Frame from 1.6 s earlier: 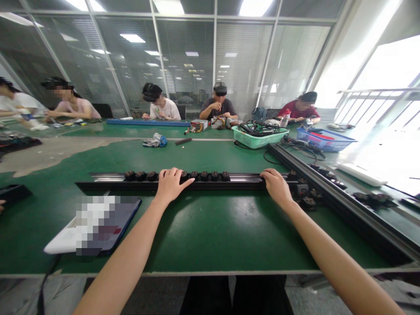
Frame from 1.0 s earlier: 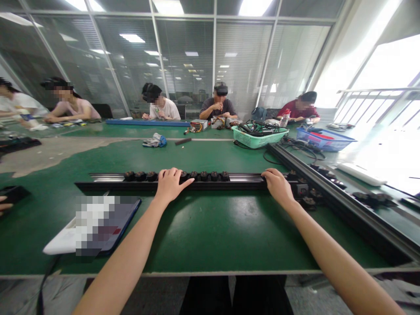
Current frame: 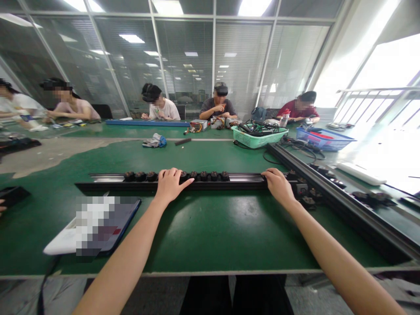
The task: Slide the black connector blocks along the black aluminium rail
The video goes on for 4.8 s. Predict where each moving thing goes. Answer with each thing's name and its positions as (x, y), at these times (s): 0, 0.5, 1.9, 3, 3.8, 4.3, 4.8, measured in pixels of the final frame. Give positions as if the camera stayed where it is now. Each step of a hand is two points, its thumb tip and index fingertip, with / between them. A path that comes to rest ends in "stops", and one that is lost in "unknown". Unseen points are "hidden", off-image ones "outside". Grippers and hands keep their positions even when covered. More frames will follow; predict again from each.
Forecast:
black connector block: (266, 177) (267, 177) (268, 177) (271, 177) (272, 176) (272, 177) (276, 176)
right hand: (267, 177)/(260, 175) (269, 177)/(261, 175) (270, 176)/(262, 175) (272, 176)/(264, 175) (273, 176)/(266, 175) (274, 176)/(266, 173) (274, 175)/(269, 171)

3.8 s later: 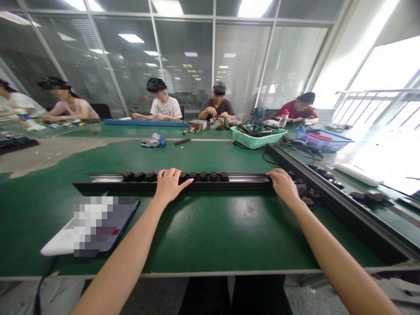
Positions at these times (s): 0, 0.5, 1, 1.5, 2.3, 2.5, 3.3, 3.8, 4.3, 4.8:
black connector block: (271, 177) (271, 177) (275, 177) (275, 177) (278, 177) (278, 177) (282, 177) stops
right hand: (272, 176)/(265, 176) (273, 176)/(265, 173) (273, 175)/(269, 172) (274, 175)/(269, 171) (277, 176)/(271, 173) (278, 176)/(271, 174) (281, 176)/(273, 174) (281, 175)/(275, 174) stops

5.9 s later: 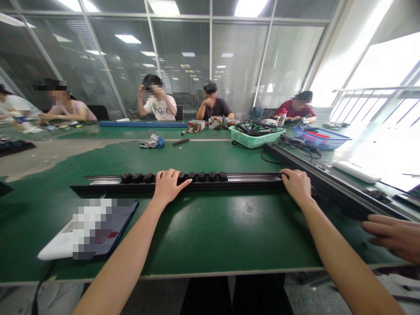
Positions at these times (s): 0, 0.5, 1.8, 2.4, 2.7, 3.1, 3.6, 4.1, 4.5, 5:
black connector block: (286, 177) (291, 177) (304, 179) hidden hidden hidden hidden hidden hidden hidden
right hand: (284, 174)/(281, 173) (287, 174)/(284, 172) (300, 174)/(299, 173) (269, 170)/(267, 170) (228, 175)/(230, 173) (219, 175)/(222, 174) (222, 176)/(224, 174) (223, 176)/(225, 174) stops

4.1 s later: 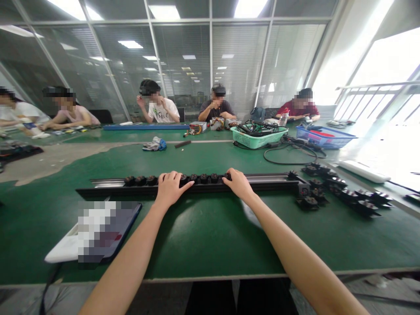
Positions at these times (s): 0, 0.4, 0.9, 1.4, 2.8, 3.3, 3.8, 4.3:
black connector block: (227, 177) (228, 177) (230, 176) (231, 177) (234, 177) stops
right hand: (224, 178)/(226, 176) (225, 178)/(227, 176) (227, 178)/(228, 176) (228, 179)/(229, 176) (232, 178)/(233, 176) stops

